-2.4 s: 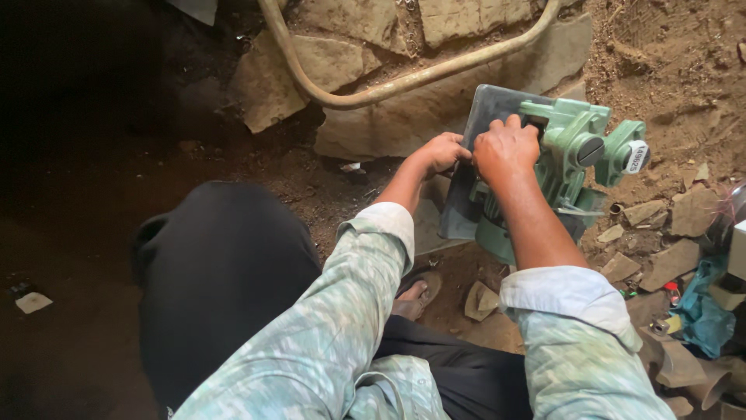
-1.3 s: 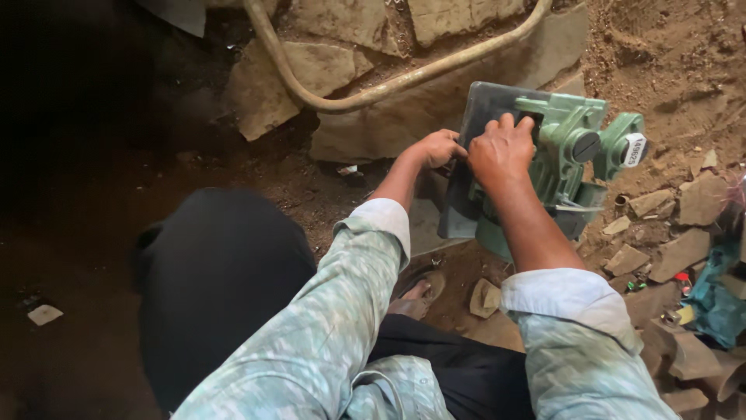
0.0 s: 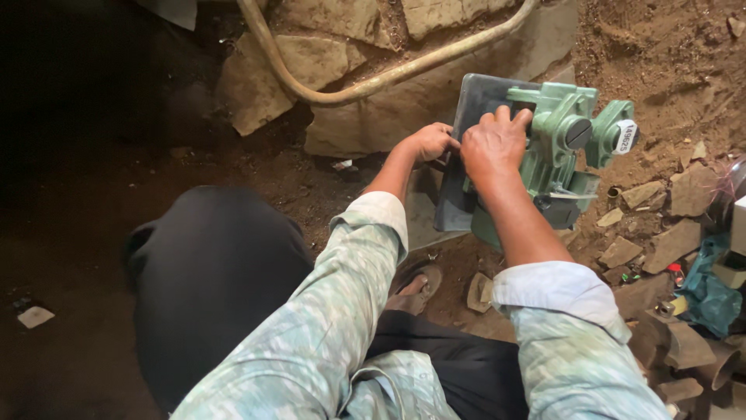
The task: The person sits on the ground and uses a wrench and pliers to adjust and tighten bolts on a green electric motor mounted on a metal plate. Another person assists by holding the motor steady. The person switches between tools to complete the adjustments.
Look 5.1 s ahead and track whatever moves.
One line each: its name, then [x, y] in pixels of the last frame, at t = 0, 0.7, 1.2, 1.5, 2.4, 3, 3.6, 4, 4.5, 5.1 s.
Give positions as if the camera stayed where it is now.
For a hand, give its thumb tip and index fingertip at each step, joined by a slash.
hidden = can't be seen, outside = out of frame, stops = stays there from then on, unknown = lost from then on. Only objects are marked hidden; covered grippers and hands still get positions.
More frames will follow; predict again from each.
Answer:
silver open-ended wrench: hidden hidden hidden hidden hidden [400, 251] [399, 258] [399, 263] [390, 215] [416, 163]
left hand: [472, 148]/[473, 147] [471, 148]/[471, 144] [470, 146]/[468, 133] [472, 149]/[471, 144] [455, 138]/[447, 132] [446, 120]/[447, 123] [454, 134]/[452, 126] [460, 140]/[459, 135] [461, 117]/[469, 146] [465, 108]/[485, 133]
right hand: [471, 134]/[475, 135] [471, 139]/[475, 139] [471, 137]/[477, 135] [470, 139]/[480, 129] [532, 267]/[540, 264] [436, 349]/[446, 351] [410, 266]/[418, 262] [404, 271]/[409, 260] [417, 208]/[424, 198] [423, 178]/[427, 179]

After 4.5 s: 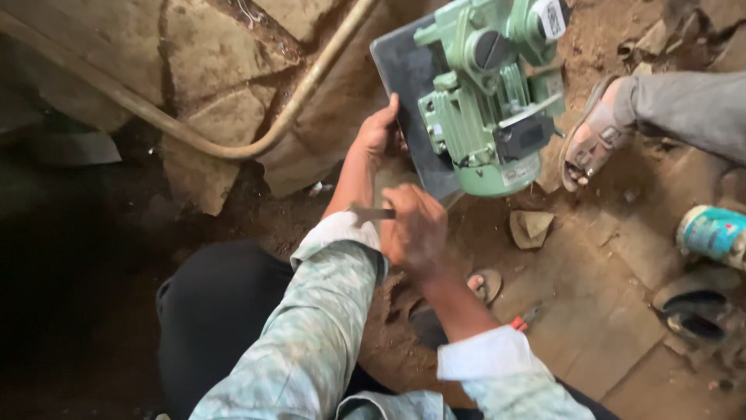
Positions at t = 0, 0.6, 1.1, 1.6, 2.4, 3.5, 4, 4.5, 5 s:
silver open-ended wrench: [380, 213] [385, 148] [414, 138] [384, 153] [414, 143] [411, 190] [409, 198] stops
left hand: [400, 82]/[425, 104] [396, 73]/[434, 82] [384, 65]/[431, 75] [412, 81]/[418, 97] [392, 66]/[433, 75] [376, 65]/[434, 88] [422, 93]/[424, 98] [427, 94]/[430, 97] [426, 95]/[431, 96]
right hand: [399, 196]/[400, 183] [396, 160]/[403, 158] [399, 148]/[405, 150] [383, 183]/[382, 182] [401, 157]/[403, 164] [404, 194]/[412, 201] [407, 104]/[415, 98] [405, 98]/[414, 88] [403, 87]/[412, 76]

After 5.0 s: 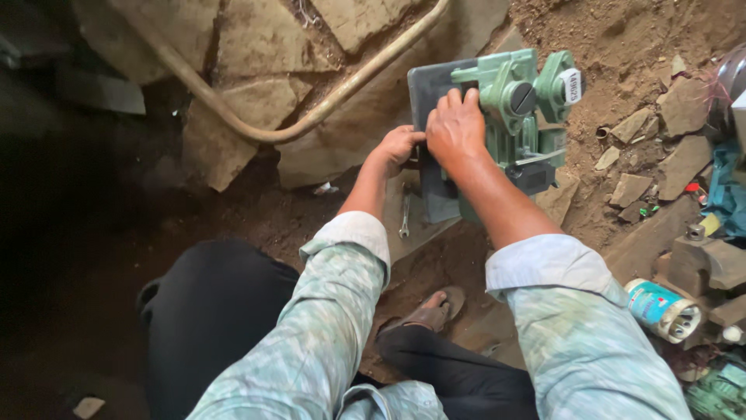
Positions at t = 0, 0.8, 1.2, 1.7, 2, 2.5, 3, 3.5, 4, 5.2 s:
left hand: [442, 127]/[444, 130] [449, 132]/[444, 130] [450, 132]/[439, 131] [449, 131]/[445, 131] [450, 131]/[442, 130] [448, 130]/[445, 128] [444, 132]/[441, 130] [444, 130]/[444, 127] [439, 145]/[443, 140] [441, 163]/[444, 164]
right hand: [425, 115]/[433, 108] [430, 111]/[432, 107] [430, 102]/[433, 99] [430, 112]/[433, 105] [432, 122]/[434, 111] [434, 129]/[442, 122] [435, 128]/[442, 124] [435, 127]/[440, 123] [406, 200]/[410, 194] [405, 190]/[436, 172]

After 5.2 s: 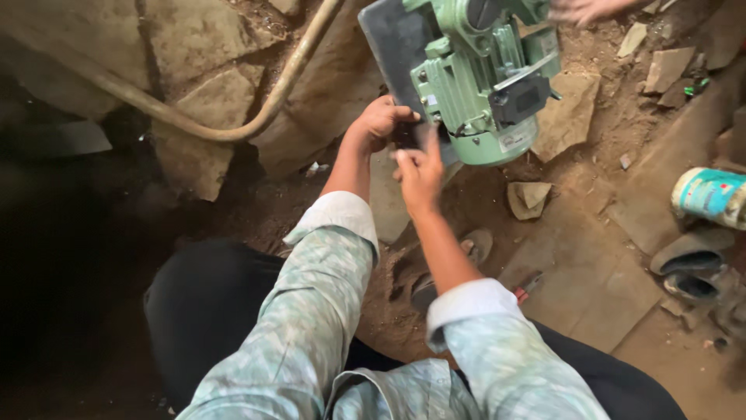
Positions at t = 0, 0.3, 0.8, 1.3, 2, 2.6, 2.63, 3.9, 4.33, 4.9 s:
silver open-ended wrench: [408, 179] [410, 180] [399, 180] [435, 157] [428, 157] [399, 126] [391, 132] [418, 178] [440, 162] [417, 153]
right hand: [397, 147]/[427, 118] [401, 186]/[416, 172] [397, 188]/[403, 184] [433, 172]/[427, 180] [424, 168]/[417, 176] [393, 126]/[383, 134] [393, 134]/[383, 140] [423, 194]/[415, 190] [436, 174]/[434, 173] [411, 154]/[407, 156]

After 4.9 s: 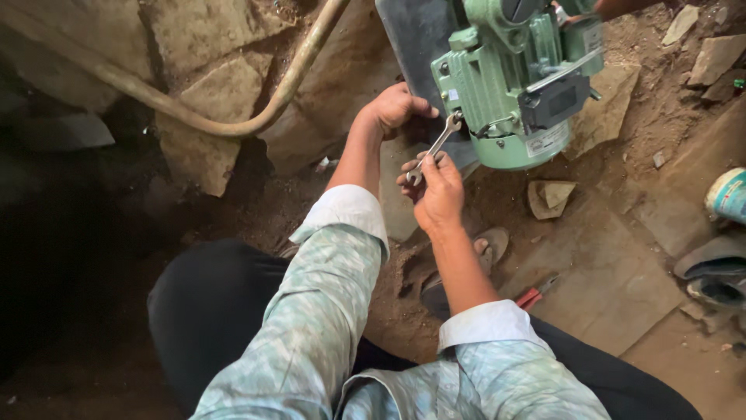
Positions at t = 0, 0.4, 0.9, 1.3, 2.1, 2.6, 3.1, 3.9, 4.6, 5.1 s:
silver open-ended wrench: [434, 149] [414, 109] [426, 136] [426, 108] [442, 187] [498, 266] [530, 269] [457, 219] [498, 241] [546, 279]
red-handled pliers: [534, 294] [534, 294] [534, 294] [534, 294] [534, 294] [534, 294] [534, 294] [534, 294] [534, 294] [518, 287]
left hand: [449, 106]/[456, 93] [445, 95]/[449, 91] [440, 67]/[443, 63] [441, 69]/[443, 64] [432, 79]/[432, 49] [406, 72]/[413, 54] [382, 76]/[395, 52] [397, 81]/[380, 63] [422, 74]/[435, 75] [391, 59]/[407, 64]
right hand: [427, 150]/[422, 152] [428, 94]/[415, 97] [428, 141]/[420, 133] [419, 102]/[414, 104] [434, 206]/[424, 203] [501, 288]/[494, 283] [508, 294]/[498, 276] [446, 223]/[441, 228] [486, 241]/[483, 242] [517, 273]/[523, 279]

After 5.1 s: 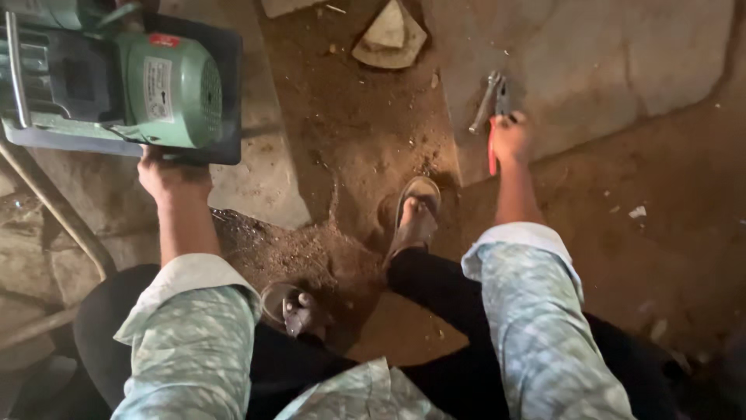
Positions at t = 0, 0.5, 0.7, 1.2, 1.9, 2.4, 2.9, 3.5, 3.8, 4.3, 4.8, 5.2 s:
red-handled pliers: [499, 123] [489, 108] [367, 140] [228, 169] [200, 181] [181, 188] [218, 163] [212, 162] [170, 194] [213, 167] [212, 161] [166, 195]
left hand: [138, 125]/[155, 110] [165, 119]/[175, 118] [172, 110]/[183, 107] [188, 97]/[203, 97] [190, 116]/[200, 112] [195, 114]/[201, 111] [195, 116]/[195, 112] [191, 115]/[193, 115] [191, 116]/[195, 110] [197, 119]/[200, 116] [192, 118]/[195, 118] [196, 119]/[202, 115]
right hand: [488, 110]/[505, 106] [466, 128]/[468, 117] [391, 172]/[372, 136] [298, 179]/[259, 166] [274, 194]/[232, 187] [262, 198]/[243, 200] [295, 159]/[267, 167] [291, 156]/[270, 167] [252, 207]/[232, 203] [285, 163]/[277, 170] [287, 153]/[264, 164] [248, 202]/[242, 204]

